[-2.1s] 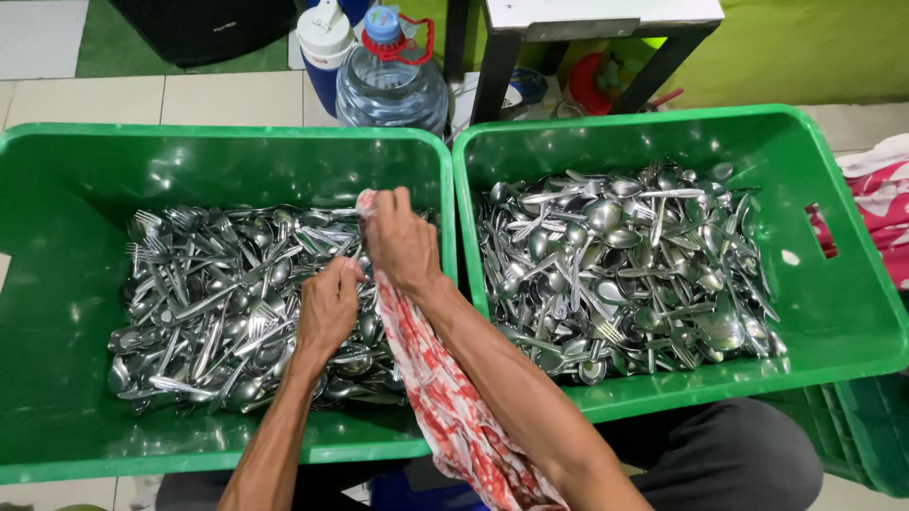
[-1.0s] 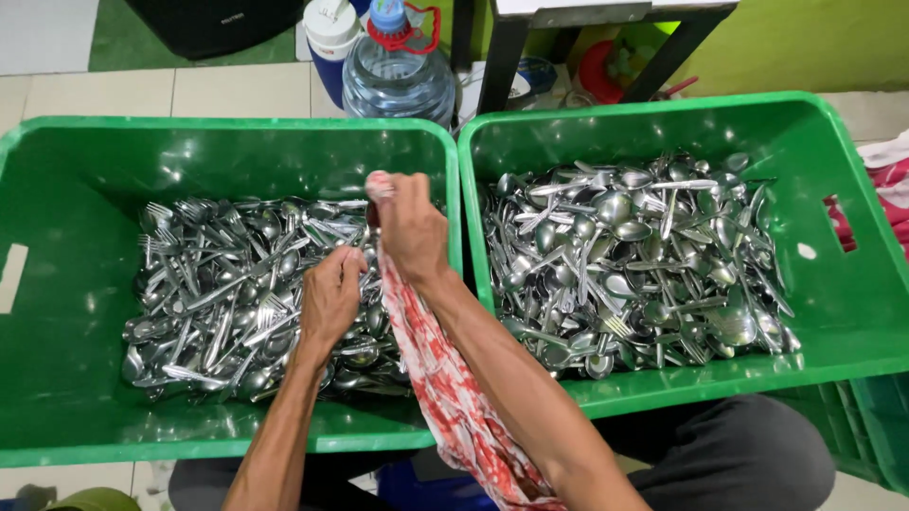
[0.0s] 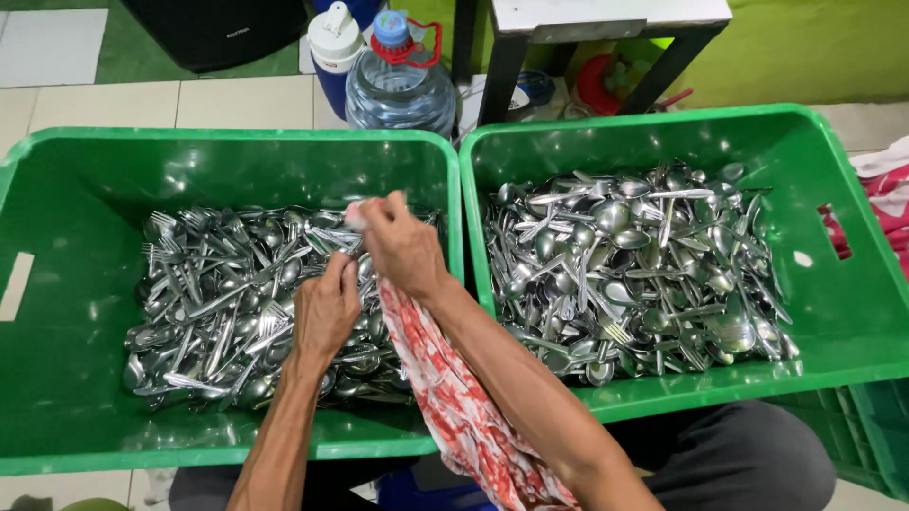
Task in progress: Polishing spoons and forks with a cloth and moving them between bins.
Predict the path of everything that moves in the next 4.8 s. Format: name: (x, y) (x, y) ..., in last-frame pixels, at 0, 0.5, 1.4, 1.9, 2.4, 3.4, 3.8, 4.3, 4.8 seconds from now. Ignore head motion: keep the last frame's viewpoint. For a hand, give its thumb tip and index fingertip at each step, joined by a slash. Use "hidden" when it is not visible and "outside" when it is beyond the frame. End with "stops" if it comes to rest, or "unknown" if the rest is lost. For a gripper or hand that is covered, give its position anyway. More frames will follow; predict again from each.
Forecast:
steel spoon: (358, 244) (370, 252) (370, 242) (357, 252) (367, 255) (371, 233) (366, 226) (358, 237) (358, 257)
left hand: (352, 268)/(355, 275) (364, 279)/(357, 287) (350, 263)/(357, 279) (351, 264)/(360, 273) (353, 278)/(348, 292) (339, 273)/(354, 279) (345, 269)/(358, 276) (331, 274)/(350, 276) (338, 267)/(345, 269)
right hand: (371, 223)/(363, 211) (394, 208)/(397, 203) (414, 195)/(414, 185) (364, 244)/(356, 229) (386, 226)/(392, 222) (404, 198)/(407, 205) (354, 238)/(354, 221) (337, 262)/(333, 243) (379, 244)/(379, 236)

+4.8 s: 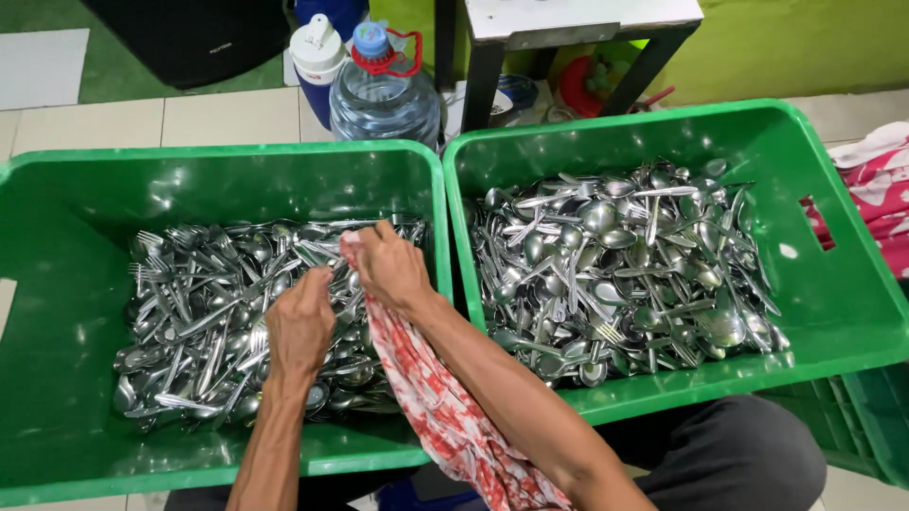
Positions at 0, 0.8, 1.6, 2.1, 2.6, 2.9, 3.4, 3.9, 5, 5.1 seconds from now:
red and white patterned cloth: (438, 397) (438, 405) (437, 392) (438, 398) (414, 369) (428, 389) stops
steel spoon: (342, 267) (344, 230) (329, 258) (320, 266) (333, 286) (311, 291) (370, 217) (358, 223) (332, 235) (329, 237)
left hand: (322, 278)/(331, 279) (309, 270)/(319, 284) (295, 275)/(310, 290) (277, 284)/(291, 305) (261, 276)/(266, 299) (263, 274)/(279, 278) (370, 291)/(366, 315) (366, 283)/(356, 288) (343, 288)/(342, 261) (331, 289)/(337, 265)
right hand: (364, 253)/(363, 245) (336, 266)/(325, 254) (375, 239)/(382, 231) (375, 247)/(381, 238) (380, 231)/(360, 234) (336, 302)/(332, 289) (379, 234)/(378, 235) (371, 240)/(364, 232) (347, 282)/(336, 245) (360, 269)/(347, 244)

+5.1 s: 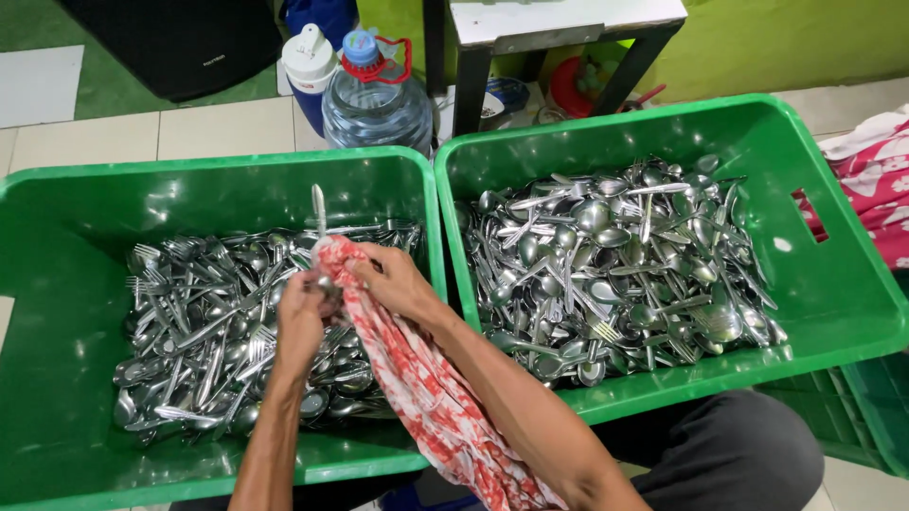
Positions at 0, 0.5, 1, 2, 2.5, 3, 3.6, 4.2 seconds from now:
red and white patterned cloth: (423, 386) (431, 400) (430, 376) (431, 376) (430, 382) (430, 387) (425, 372) (461, 389)
steel spoon: (322, 241) (348, 244) (338, 267) (343, 265) (348, 275) (339, 282) (307, 303) (301, 376)
left hand: (326, 293)/(332, 268) (324, 287)/(341, 276) (302, 292)/(315, 293) (335, 294)/(355, 302) (335, 295)/(346, 317) (325, 287)/(343, 301) (309, 318)/(300, 329) (252, 386)/(271, 388)
right hand: (354, 272)/(340, 248) (331, 262)/(319, 243) (395, 213)/(388, 202) (378, 223)/(376, 199) (371, 227)/(360, 214) (348, 232)/(349, 223) (445, 214)/(419, 214) (504, 373)/(460, 267)

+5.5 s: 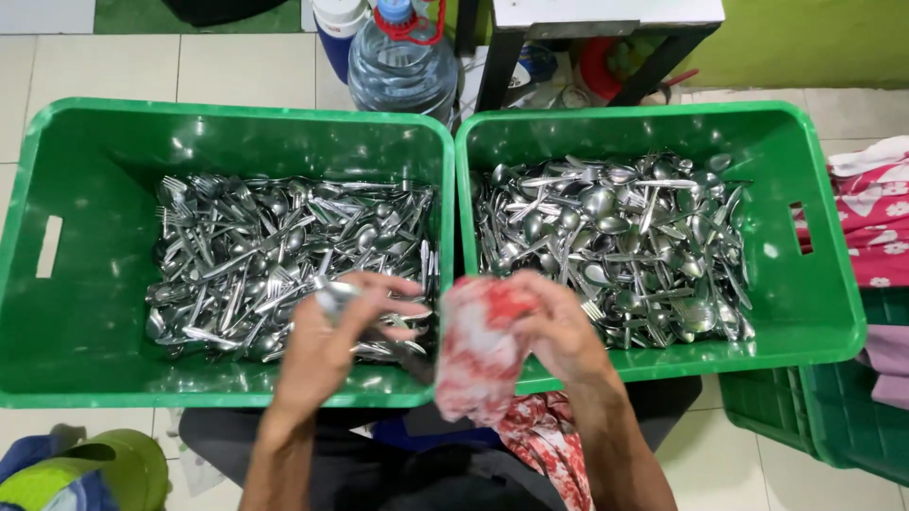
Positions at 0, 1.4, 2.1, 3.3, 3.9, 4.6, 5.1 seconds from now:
red and white patterned cloth: (486, 362) (468, 388) (475, 392) (471, 380) (458, 368) (443, 373) (532, 432)
steel spoon: (362, 315) (432, 248) (421, 273) (392, 287) (370, 288) hidden hidden
left hand: (381, 285)/(401, 292) (453, 255)/(466, 242) (411, 292)/(424, 310) (385, 313)/(400, 304) (385, 278)/(393, 263) (287, 265)/(372, 229) (444, 383)/(453, 364)
right hand: (508, 320)/(498, 285) (465, 294)/(452, 280) (412, 297)/(404, 268) (419, 250)/(425, 254) (390, 306)/(400, 328) (417, 334)/(401, 309) (632, 412)/(611, 380)

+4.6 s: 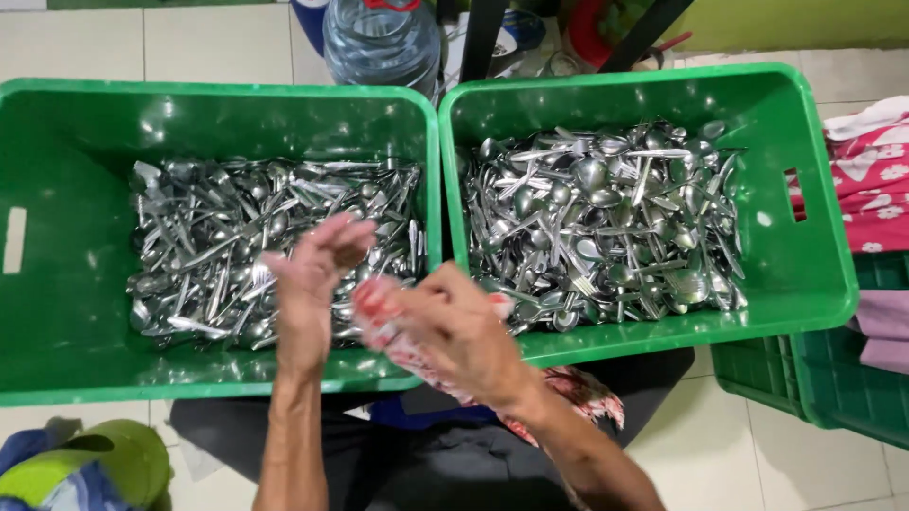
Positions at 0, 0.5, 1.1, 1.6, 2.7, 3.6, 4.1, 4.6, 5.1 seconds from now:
red and white patterned cloth: (433, 362) (526, 421) (453, 334) (445, 342) (454, 356) (429, 329) (426, 324) (439, 332) (446, 348)
steel spoon: hidden hidden hidden hidden (358, 243) (364, 251) (338, 279) (322, 306) (335, 261)
left hand: (257, 259)/(352, 213) (435, 371)/(445, 351) (391, 294)/(403, 291) (363, 227)/(344, 245) (325, 279)/(340, 287) (325, 291)/(339, 309) (289, 301)/(297, 317) (265, 292)/(266, 322) (290, 237)/(294, 267)
right hand: (405, 322)/(386, 298) (631, 403)/(608, 369) (462, 246)/(443, 245) (392, 314)/(395, 288) (361, 259)/(339, 240) (388, 261)/(384, 253) (403, 262)/(389, 247) (407, 245)/(372, 223) (392, 290)/(350, 261)

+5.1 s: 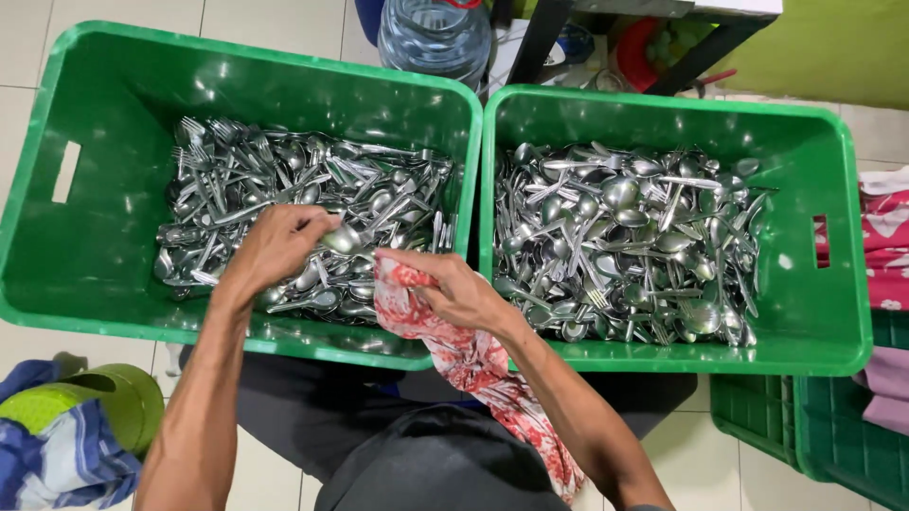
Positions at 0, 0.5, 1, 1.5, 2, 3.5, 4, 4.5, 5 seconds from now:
red and white patterned cloth: (466, 355) (462, 343) (458, 363) (470, 365) (444, 355) (464, 355) (465, 349) (459, 342) (452, 352)
steel spoon: (366, 251) (362, 251) (380, 241) (359, 243) (361, 206) (391, 247) (389, 264) (396, 257) (396, 295)
left hand: (325, 220)/(325, 251) (308, 221)/(302, 252) (361, 224)/(351, 252) (315, 210)/(305, 243) (381, 231)/(414, 247) (381, 274)/(397, 279) (377, 293)/(383, 291) (384, 289)/(391, 274) (366, 234)/(381, 221)
right hand: (419, 288)/(383, 254) (419, 261)/(419, 262) (375, 266)/(393, 233) (402, 286)/(400, 264) (411, 275)/(396, 260) (407, 224)/(409, 227) (404, 222)/(402, 211) (402, 218)/(407, 213) (385, 246)/(396, 248)

